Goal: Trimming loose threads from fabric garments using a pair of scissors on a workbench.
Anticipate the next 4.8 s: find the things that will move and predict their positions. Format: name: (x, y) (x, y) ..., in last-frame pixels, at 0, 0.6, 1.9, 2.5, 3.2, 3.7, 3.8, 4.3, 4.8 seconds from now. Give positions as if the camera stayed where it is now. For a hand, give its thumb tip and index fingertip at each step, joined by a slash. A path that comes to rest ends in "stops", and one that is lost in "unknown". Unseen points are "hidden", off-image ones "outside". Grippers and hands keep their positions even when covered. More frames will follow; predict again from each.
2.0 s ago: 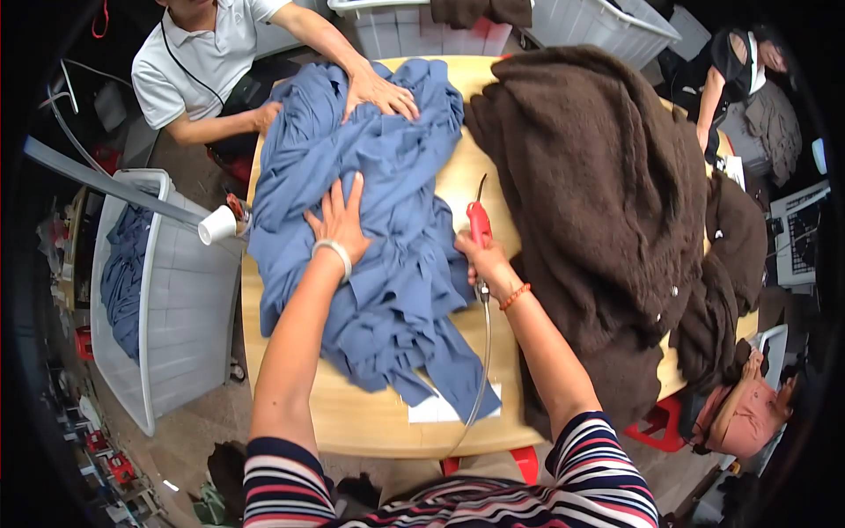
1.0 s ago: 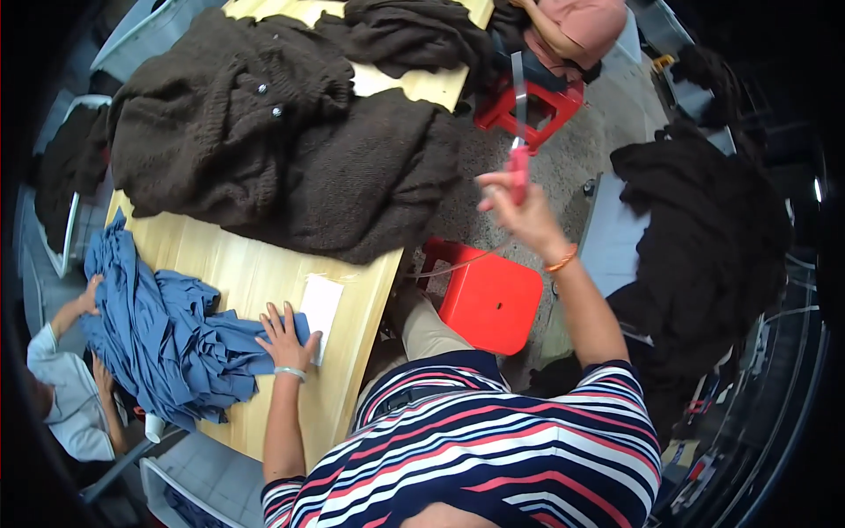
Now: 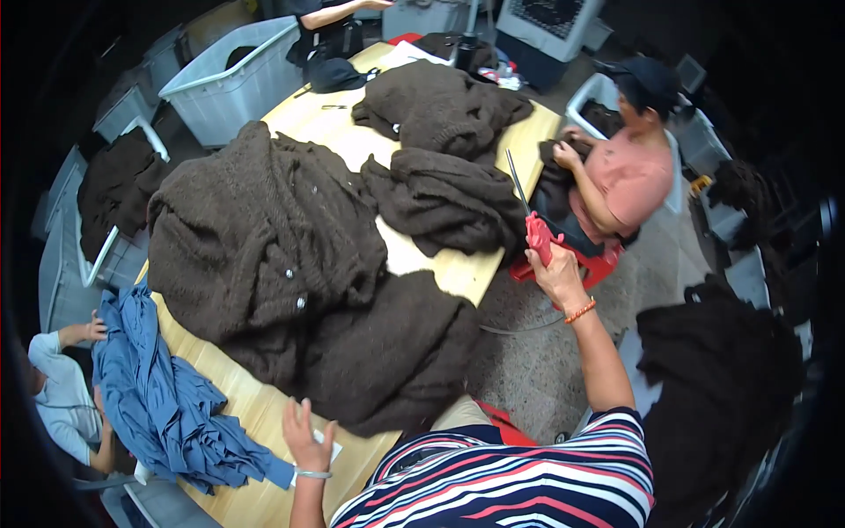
red-handled thread trimming tool: (536, 232) (456, 224) (456, 230) (451, 283) (435, 220) (430, 198) (446, 184) (454, 189) (464, 201)
dark brown knit sweater: (442, 199) (443, 205) (349, 270) (338, 258) (350, 247) (339, 254) (345, 250) (376, 243) (384, 246)
left hand: (333, 430)/(305, 403) (411, 323)/(387, 305) (248, 357)/(248, 346) (187, 297)/(197, 277) (257, 245)/(227, 232) (241, 255)/(237, 254) (228, 245)/(227, 246) (270, 248)/(258, 238) (325, 247)/(319, 247)
right hand: (528, 251)/(529, 242) (465, 241)/(466, 225) (459, 253)/(453, 249) (462, 297)/(452, 293) (427, 249)/(429, 232) (423, 224)/(433, 227) (438, 208)/(444, 215) (447, 208)/(461, 218) (463, 215)/(473, 215)

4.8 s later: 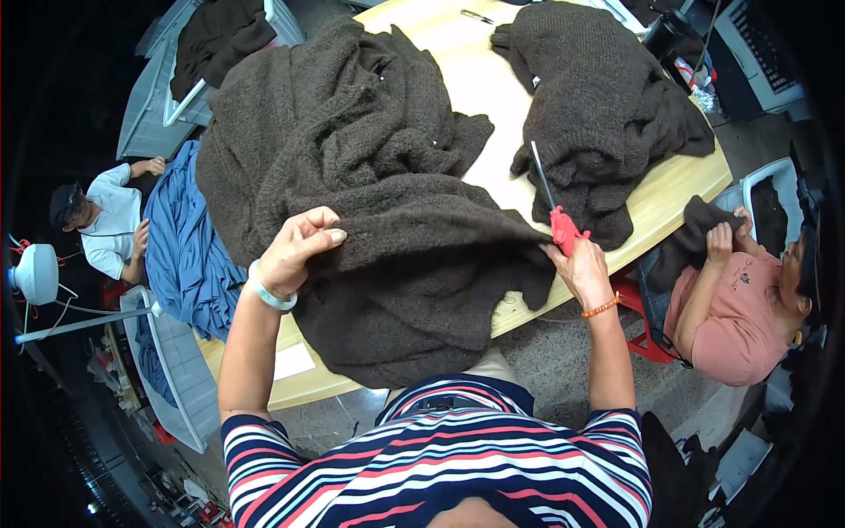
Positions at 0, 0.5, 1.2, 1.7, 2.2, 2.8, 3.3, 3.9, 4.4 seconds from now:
red-handled thread trimming tool: (562, 228) (572, 266) (447, 317) (468, 308) (470, 325) (572, 251) (639, 193) (478, 230) (375, 252)
dark brown knit sweater: (422, 251) (426, 248) (411, 262) (401, 259) (442, 240) (572, 194) (605, 144) stops
dark brown knit sweater: (314, 116) (314, 116) (314, 116) (314, 116) (314, 116) (314, 116) (314, 116) (314, 116) (322, 154)
left hand: (344, 237)/(339, 232) (358, 228)/(357, 211) (367, 232)/(373, 218) (338, 133)/(331, 117) (349, 247)/(335, 159) (641, 177)/(708, 135) (462, 168)/(447, 113) (321, 203)/(306, 160) (299, 206)/(298, 197)
right hand: (549, 246)/(562, 249) (573, 279)/(586, 269) (463, 339)/(473, 329) (479, 325)/(480, 307) (498, 333)/(494, 323) (546, 262)/(538, 221) (639, 208)/(639, 178) (488, 245)/(476, 211) (392, 262)/(383, 239)

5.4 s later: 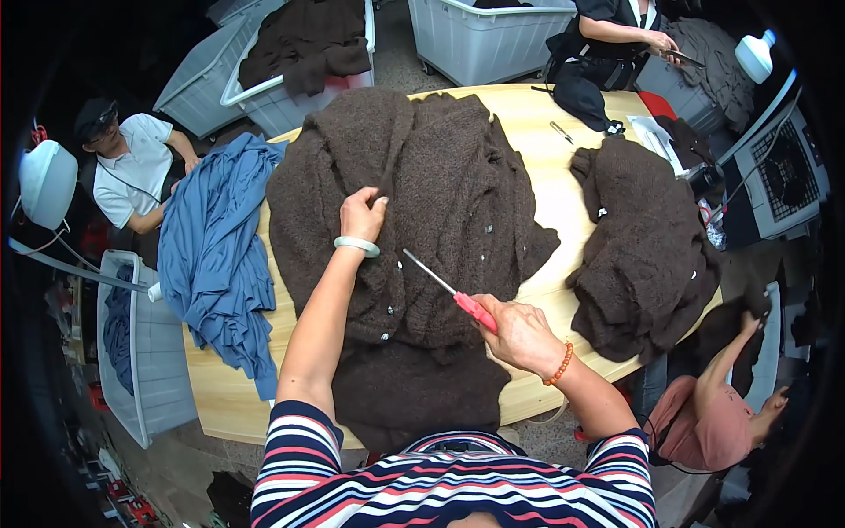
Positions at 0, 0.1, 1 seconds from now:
red-handled thread trimming tool: (470, 308) (476, 290) (461, 261)
right hand: (482, 322)/(478, 302) (483, 310)/(481, 290) (472, 277)/(476, 266)

